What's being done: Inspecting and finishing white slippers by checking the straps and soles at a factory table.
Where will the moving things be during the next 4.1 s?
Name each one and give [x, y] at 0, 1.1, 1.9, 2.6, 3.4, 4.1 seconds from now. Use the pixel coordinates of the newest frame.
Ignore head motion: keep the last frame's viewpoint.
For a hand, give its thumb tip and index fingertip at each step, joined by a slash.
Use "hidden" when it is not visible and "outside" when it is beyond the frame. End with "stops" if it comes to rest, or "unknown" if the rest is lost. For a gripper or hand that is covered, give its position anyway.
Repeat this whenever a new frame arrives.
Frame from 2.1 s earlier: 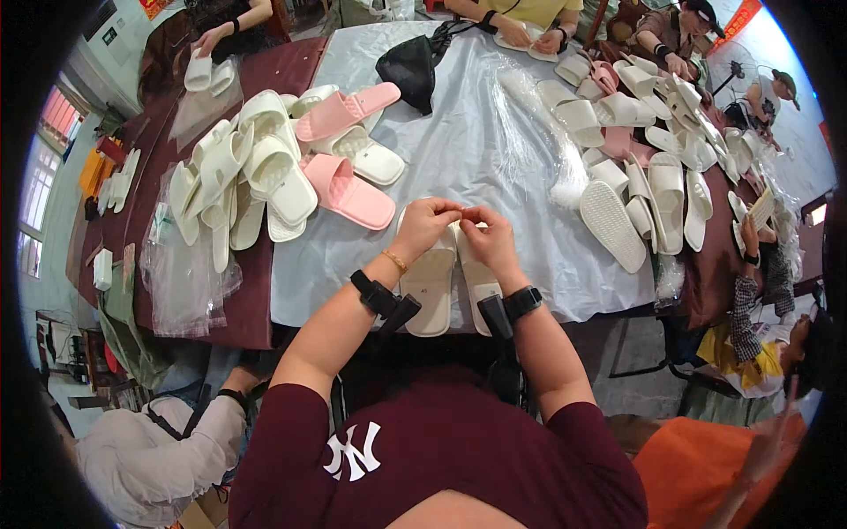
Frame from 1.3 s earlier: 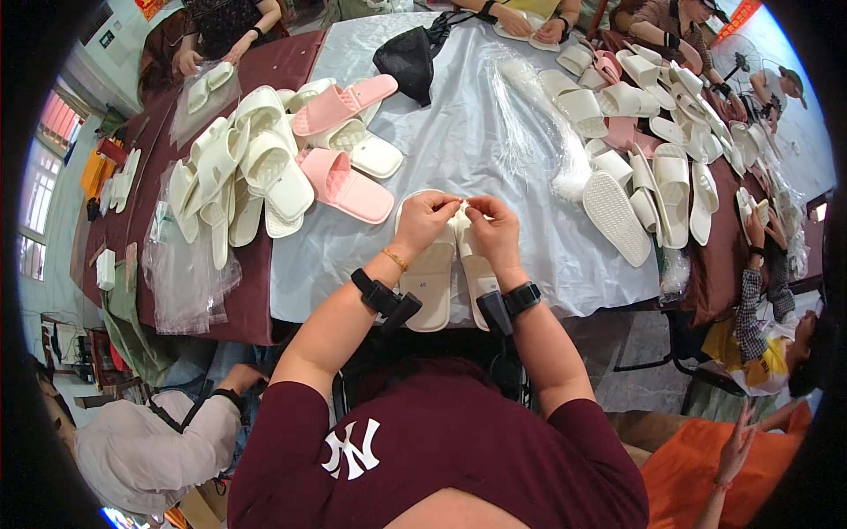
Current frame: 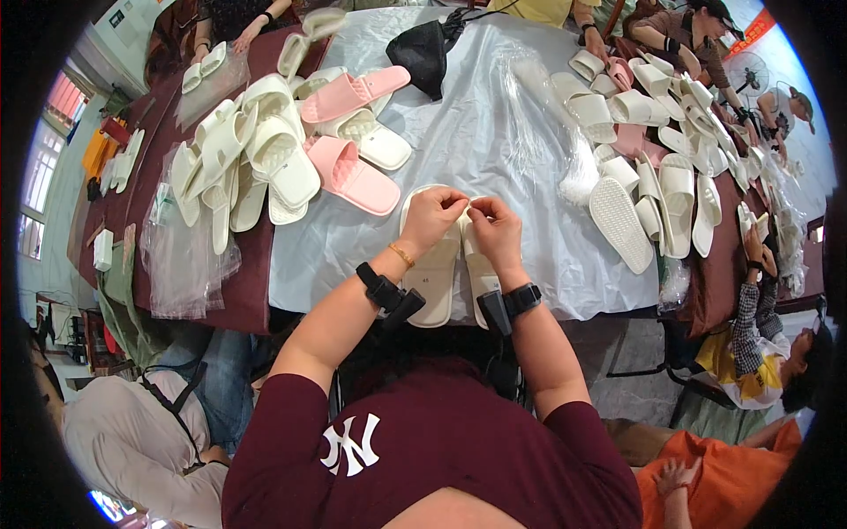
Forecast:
white slipper: [431, 271] [431, 271] [431, 271] [431, 271] [429, 227] [275, 86]
white slipper: [480, 268] [480, 268] [480, 268] [480, 268] [480, 262] [292, 88]
thin plastic tag fastener: [470, 202] [476, 203] [458, 206] [449, 207] hidden hidden
left hand: [464, 201]/[463, 200] [469, 205]/[467, 202] [458, 208]/[455, 203] [445, 216]/[439, 215] [458, 247]/[450, 251] [290, 144]/[282, 128]
right hand: [472, 209]/[474, 205] [479, 212]/[482, 200] [465, 213]/[466, 207] [456, 220]/[461, 216] [519, 243]/[516, 238] [653, 233]/[665, 221]

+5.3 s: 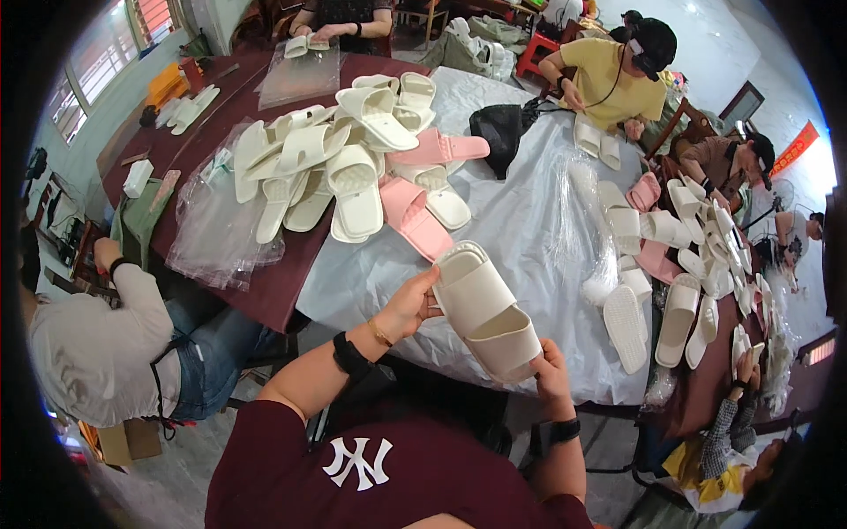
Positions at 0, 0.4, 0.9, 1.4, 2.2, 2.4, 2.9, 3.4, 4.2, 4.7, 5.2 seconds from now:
white slipper: [479, 304] [432, 285] [460, 312] [469, 312] stops
white slipper: [503, 344] [536, 367] [522, 320] stops
white slipper with textured sole: [626, 328] [626, 328] [626, 328] [626, 321] [661, 313] stops
thin plastic tag fastener: hidden hidden hidden hidden [599, 301] [605, 307] [540, 390] [518, 373] [463, 388] [488, 352] [497, 315]
left hand: [437, 268]/[454, 274] [403, 229]/[416, 238] [450, 303]/[443, 278] [446, 317]/[444, 286] [447, 323]/[445, 293] [448, 320]/[447, 291] [492, 352]/[508, 337] [498, 387]/[503, 386] [466, 324]/[456, 333] [470, 309]/[461, 309] [469, 254]/[456, 256]
right hand: [532, 352]/[528, 345] [583, 346]/[580, 341] [524, 314]/[543, 288] [616, 341]/[637, 327] [602, 301]/[604, 308] [603, 307]/[606, 315] [543, 394]/[542, 403] [530, 373]/[526, 365] [474, 398]/[476, 400] [497, 360]/[499, 366] [506, 327]/[507, 327]

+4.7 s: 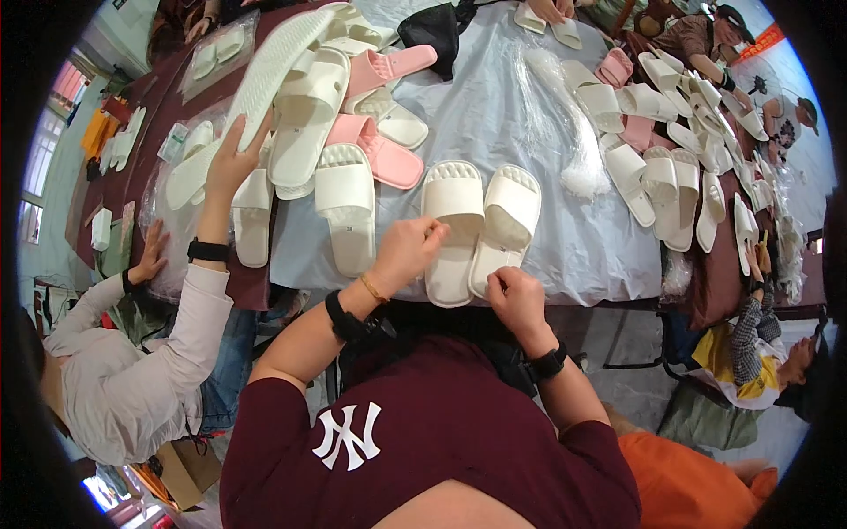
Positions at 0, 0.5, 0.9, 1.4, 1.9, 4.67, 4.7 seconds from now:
white slipper with size label: [347, 209] [347, 209] [347, 209] [317, 238] [314, 230] [262, 158] [262, 158]
thin plastic tag fastener: [479, 270] [480, 227] [498, 217] [497, 227] [498, 226] [507, 235] [508, 234]
left hand: [446, 229]/[437, 231] [432, 169]/[420, 175] [433, 171]/[425, 164] [337, 231]/[311, 227] [303, 220]/[288, 215] unknown
right hand: [492, 277]/[496, 283] [493, 238]/[495, 238] [505, 229]/[502, 218] [507, 235]/[502, 226] [506, 235]/[501, 227] [514, 242]/[509, 236] [514, 243]/[509, 237]

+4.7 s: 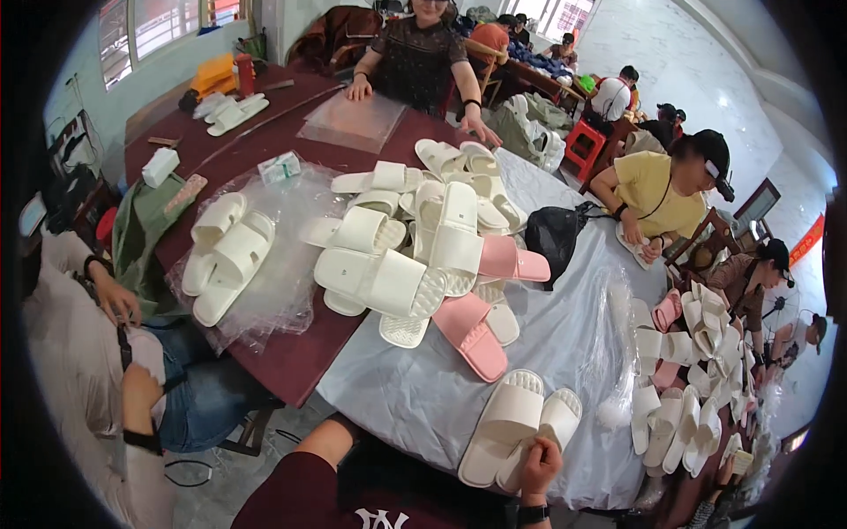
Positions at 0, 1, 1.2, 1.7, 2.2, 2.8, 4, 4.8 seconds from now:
thin plastic tag fastener: [537, 438] [534, 451] [535, 447] [537, 429] [584, 419] [568, 402] [555, 386] [555, 385]
right hand: [540, 446]/[537, 441] [539, 455]/[536, 454] [538, 452]/[536, 450] [538, 434]/[536, 433] [588, 425]/[586, 420] [577, 406]/[578, 409] [559, 392]/[560, 390] [558, 394]/[557, 393]

